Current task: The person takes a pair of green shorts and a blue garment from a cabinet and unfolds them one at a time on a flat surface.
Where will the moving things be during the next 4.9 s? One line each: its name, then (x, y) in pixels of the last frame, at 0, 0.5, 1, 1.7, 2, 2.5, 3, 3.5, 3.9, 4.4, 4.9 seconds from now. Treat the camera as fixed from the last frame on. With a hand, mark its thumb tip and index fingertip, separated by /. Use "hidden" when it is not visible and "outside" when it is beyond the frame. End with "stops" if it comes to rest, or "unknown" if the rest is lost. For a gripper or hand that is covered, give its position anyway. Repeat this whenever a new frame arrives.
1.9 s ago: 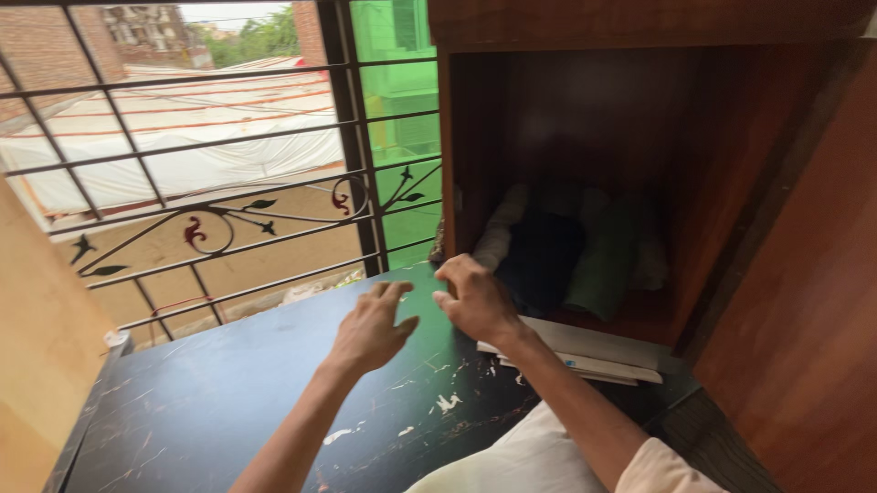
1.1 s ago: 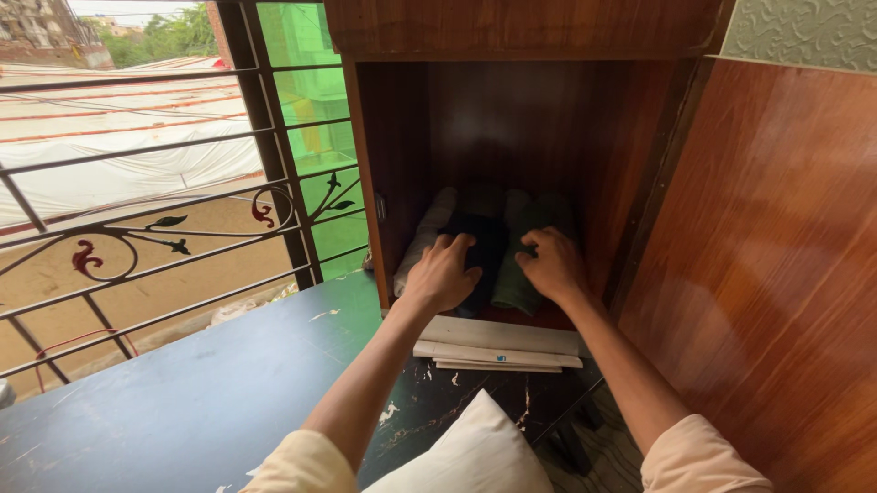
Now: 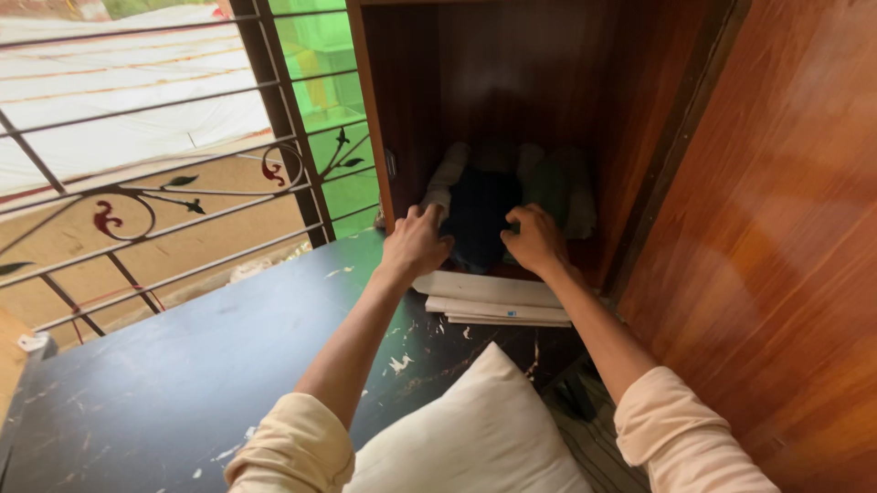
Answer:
green shorts: (543, 196) (543, 196) (543, 196) (543, 196) (543, 196) (552, 203) (551, 211) (558, 199) (523, 202) (379, 232) (220, 292)
left hand: (449, 241)/(439, 209) (447, 242)/(435, 209) (459, 240)/(449, 206) (536, 227)/(532, 194) (559, 236)/(552, 203) (563, 255)/(551, 197) (551, 240)/(540, 190) (545, 213)/(543, 167) (489, 209)/(499, 159) (305, 242)/(328, 181) (115, 323)/(143, 254)
right hand: (504, 234)/(510, 220) (500, 237)/(503, 223) (505, 231)/(509, 217) (557, 210)/(561, 192) (558, 204)/(579, 183) (545, 197)/(576, 182) (557, 186)/(580, 181) (595, 146)/(590, 161) (582, 140)/(566, 148) (438, 178)/(432, 157) (283, 259)/(286, 194)

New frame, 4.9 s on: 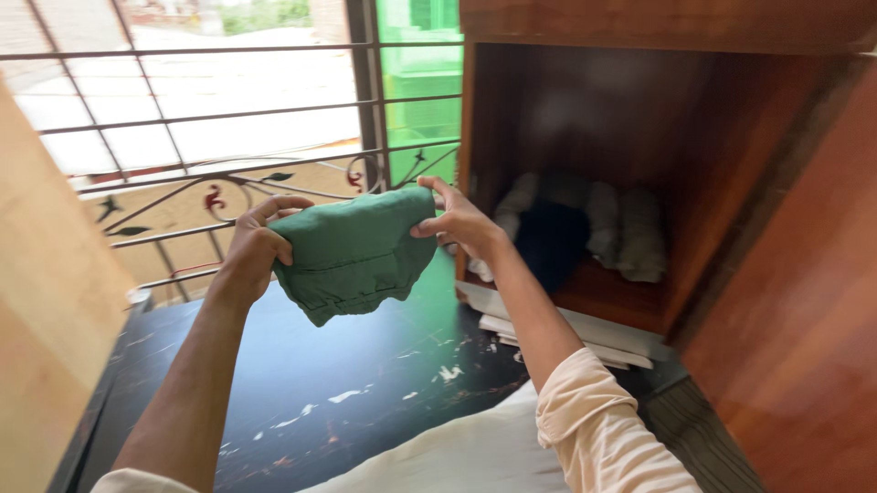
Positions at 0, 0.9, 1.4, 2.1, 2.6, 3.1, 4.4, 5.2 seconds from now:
green shorts: (352, 252) (316, 307) (321, 341) stops
left hand: (286, 257)/(311, 208) (259, 322)/(261, 285) (264, 371)/(281, 329) (262, 368)/(281, 327) (296, 376)/(289, 336) (291, 378)/(286, 336) (302, 393)/(307, 336) (288, 361)/(300, 328)
right hand: (414, 232)/(418, 180) (368, 300)/(372, 256) (379, 330)/(372, 292) (375, 335)/(371, 303) (375, 347)/(366, 315) (363, 356)/(356, 322) (358, 360)/(348, 327) (353, 359)/(346, 330)

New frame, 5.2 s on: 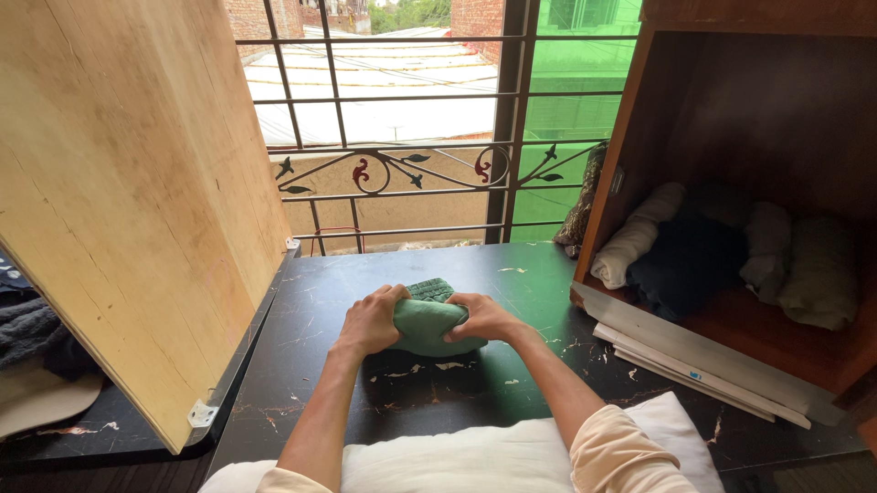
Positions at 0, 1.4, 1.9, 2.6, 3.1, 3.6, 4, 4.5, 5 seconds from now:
left hand: (392, 329)/(406, 300) (396, 332)/(408, 309) (406, 343)/(406, 310) (397, 365)/(406, 331) (395, 348)/(403, 329) (394, 332)/(401, 317) (403, 348)/(405, 311) stops
right hand: (449, 341)/(446, 312) (444, 344)/(439, 312) (452, 326)/(436, 298) (444, 359)/(430, 324) (443, 356)/(436, 326) (440, 343)/(440, 309) (437, 334)/(434, 303) (436, 339)/(428, 305) (436, 337)/(427, 301)

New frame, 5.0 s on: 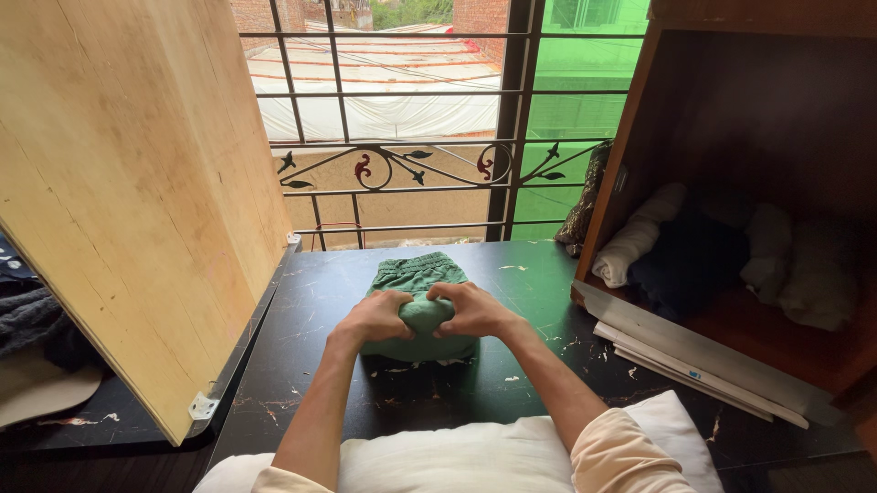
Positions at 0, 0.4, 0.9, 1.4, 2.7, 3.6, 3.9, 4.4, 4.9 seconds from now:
left hand: (411, 340)/(410, 314) (415, 339)/(415, 312) (414, 327)/(415, 298) (421, 320)/(418, 297) (416, 292)/(420, 267) (408, 289)/(414, 260) (422, 288)/(424, 256) (413, 297)/(423, 263) (421, 292)/(424, 261)
right hand: (438, 334)/(430, 298) (440, 332)/(433, 301) (436, 328)/(430, 295) (442, 313)/(442, 294) (432, 300)/(431, 277) (430, 294)/(428, 258) (432, 294)/(431, 259) (430, 286)/(426, 260) (437, 286)/(432, 268)

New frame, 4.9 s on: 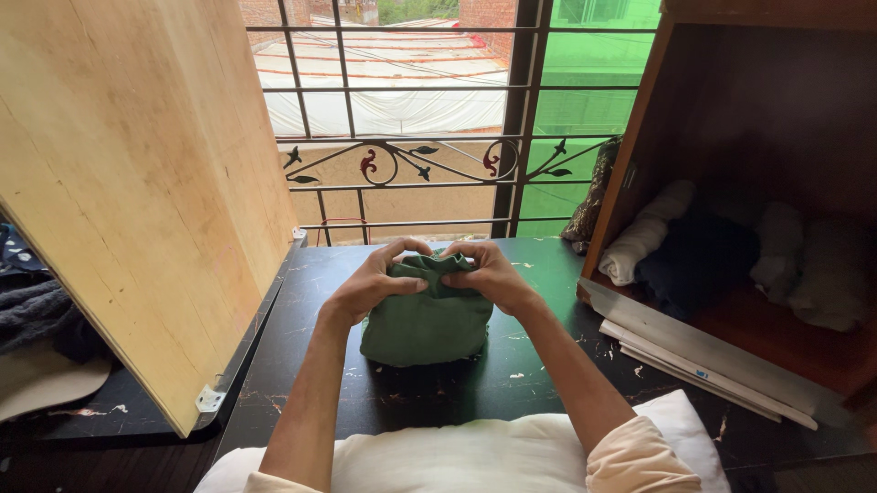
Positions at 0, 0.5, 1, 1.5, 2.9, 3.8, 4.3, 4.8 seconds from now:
green shorts: (426, 314) (429, 321) (427, 344) (425, 349) (433, 341) (449, 345) (447, 341) (441, 335)
left hand: (426, 288)/(430, 258) (420, 307)/(430, 290) (427, 333)/(432, 328) (432, 327)/(438, 327) (394, 319)/(388, 297) (462, 327)/(466, 314) (438, 303)/(419, 288) (397, 307)/(412, 282)
right hand: (443, 283)/(437, 265) (453, 295)/(444, 285) (455, 337)/(446, 334) (460, 345)/(450, 347) (448, 346)/(450, 338) (457, 282)/(471, 264) (461, 277)/(459, 267) (494, 255)/(490, 248)

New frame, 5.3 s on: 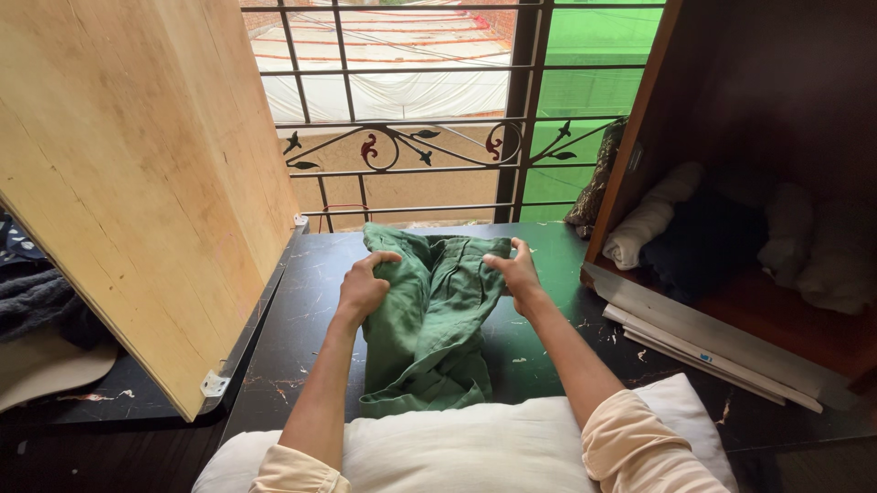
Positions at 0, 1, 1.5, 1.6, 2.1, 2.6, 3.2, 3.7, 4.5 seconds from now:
left hand: (382, 287)/(396, 258) (400, 310)/(418, 271) (391, 314)/(421, 283) (385, 308)/(417, 275) (359, 305)/(383, 275) (390, 308)/(391, 288) (392, 328)/(397, 295) (416, 351)/(404, 301) (434, 323)/(414, 288)
right hand: (484, 258)/(507, 240) (460, 287)/(475, 269) (458, 302)/(450, 264) (466, 289)/(462, 253) (508, 277)/(504, 258) (477, 292)/(475, 268) (485, 312)/(467, 297) (478, 301)/(476, 291) (463, 301)/(464, 282)

